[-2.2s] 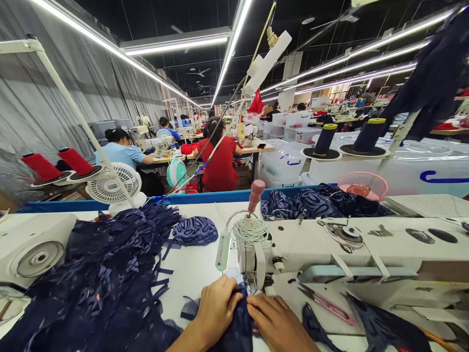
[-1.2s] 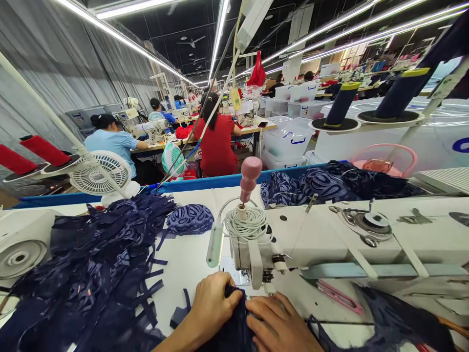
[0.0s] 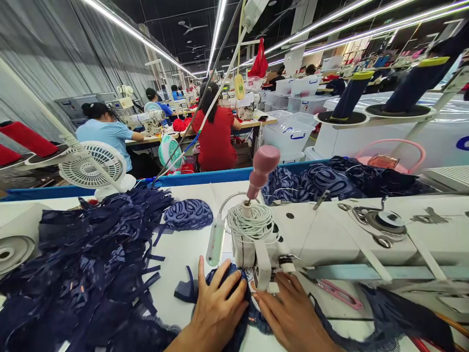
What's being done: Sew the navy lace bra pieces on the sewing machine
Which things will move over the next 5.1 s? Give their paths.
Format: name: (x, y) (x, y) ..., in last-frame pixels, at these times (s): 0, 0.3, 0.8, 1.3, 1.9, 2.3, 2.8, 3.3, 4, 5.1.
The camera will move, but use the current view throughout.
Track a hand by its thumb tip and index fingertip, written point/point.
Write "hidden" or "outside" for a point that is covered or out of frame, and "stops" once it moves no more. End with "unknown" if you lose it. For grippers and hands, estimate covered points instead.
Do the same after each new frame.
navy lace bra piece: (238, 308) (241, 301) (239, 303) (238, 303) (224, 292) (232, 287) (229, 282) (231, 274) (227, 274) (225, 268)
left hand: (248, 296)/(250, 284) (246, 291)/(248, 280) (244, 290)/(247, 280) (244, 293)/(248, 283) (240, 331)/(240, 308) (233, 290)/(235, 285) (244, 307)/(250, 305) (235, 289)/(249, 285) (240, 296)/(248, 291) (222, 295)/(243, 284)
right hand: (266, 292)/(256, 292) (267, 291)/(260, 299) (276, 286)/(263, 274) (277, 288)/(266, 281) (265, 317)/(255, 314) (259, 328)/(251, 321) (254, 334)/(252, 323) (255, 322)/(250, 304) (255, 328)/(253, 317) unknown

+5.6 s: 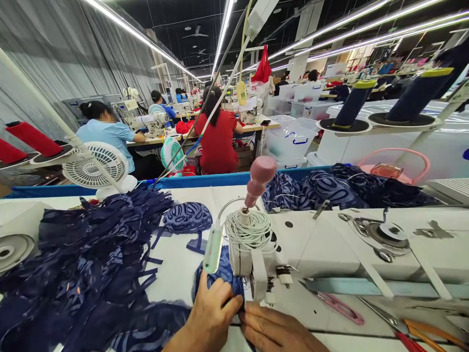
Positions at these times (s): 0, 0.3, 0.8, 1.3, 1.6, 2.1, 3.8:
navy lace bra piece: (224, 274) (223, 270) (225, 275) (224, 269) (224, 271) (223, 277) (212, 262)
left hand: (229, 300)/(242, 300) (229, 293)/(242, 288) (231, 300)/(243, 299) (237, 300)/(245, 293) (226, 296)/(239, 289) (235, 308)/(245, 299) unknown
right hand: (257, 344)/(243, 329) (260, 331)/(243, 321) (255, 340)/(249, 338) unknown

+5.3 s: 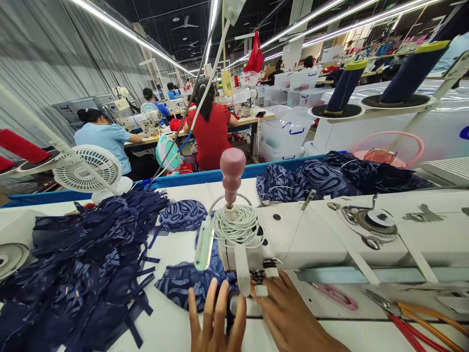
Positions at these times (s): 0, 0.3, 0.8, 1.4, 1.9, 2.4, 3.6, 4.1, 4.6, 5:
navy lace bra piece: (202, 279) (209, 271) (209, 274) (208, 266) (207, 256) (215, 271) (206, 262) (207, 261) (208, 256) (202, 260)
left hand: (231, 306)/(236, 288) (201, 282)/(203, 260) (227, 306)/(240, 299) (226, 295)/(240, 289) (224, 282)/(237, 279) (219, 297)/(225, 300) (222, 277)/(231, 281) (221, 284)/(236, 280) (226, 281)/(238, 281) (226, 275)/(231, 281)
right hand: (265, 303)/(248, 300) (253, 308)/(235, 291) (259, 307)/(243, 298) (253, 308)/(241, 301) (252, 297)/(243, 290) (245, 278)/(237, 281) (252, 287)/(250, 290) (247, 295)/(237, 290) (252, 294)/(240, 288) (249, 296)/(232, 279)

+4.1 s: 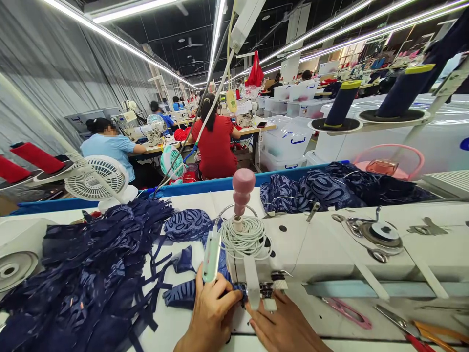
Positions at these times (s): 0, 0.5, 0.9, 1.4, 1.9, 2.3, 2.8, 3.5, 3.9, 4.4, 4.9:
left hand: (227, 298)/(242, 294) (232, 295)/(245, 295) (232, 289)/(237, 295) (231, 286)/(240, 293) (232, 287)/(239, 295) (234, 288)/(238, 294) (235, 289)/(240, 295) (234, 290)/(240, 294) (234, 291)/(240, 295) (233, 291)/(241, 294) (232, 305)/(243, 298)
right hand: (255, 311)/(244, 305) (260, 310)/(247, 303) (257, 311)/(239, 293) (256, 314)/(239, 294) (260, 308)/(245, 299) (261, 308)/(244, 296) (265, 312)/(244, 298) (264, 312)/(244, 299) (265, 310)/(245, 298) (262, 311)/(244, 299) (262, 309)/(242, 296)

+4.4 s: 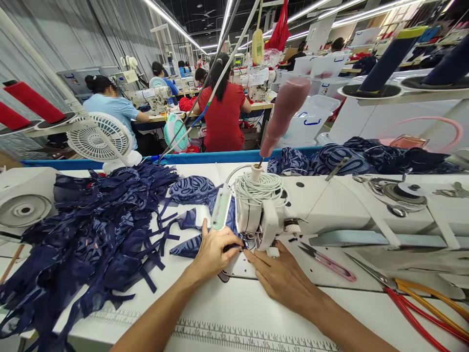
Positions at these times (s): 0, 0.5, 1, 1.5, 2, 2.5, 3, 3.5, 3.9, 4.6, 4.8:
navy lace bra piece: (216, 225) (218, 232) (212, 228) (213, 226) (214, 224) (211, 218) (215, 247) stops
left hand: (235, 245)/(243, 248) (234, 255)/(244, 250) (234, 252)/(247, 250) (227, 248)/(239, 247) (225, 248)/(240, 243) (218, 233)/(222, 239) (209, 264)/(207, 271) (214, 276)/(212, 282) (225, 280)/(219, 284) (224, 274)/(226, 275) (225, 276)/(226, 278)
right hand: (261, 260)/(245, 251) (262, 258)/(244, 248) (266, 256)/(254, 263) (272, 255)/(267, 267) (281, 246)/(268, 247) (270, 249)/(264, 258) (242, 269)/(231, 267) (232, 260)/(228, 272) (228, 274)/(231, 283) (235, 274)/(234, 278) (234, 275)/(233, 280)

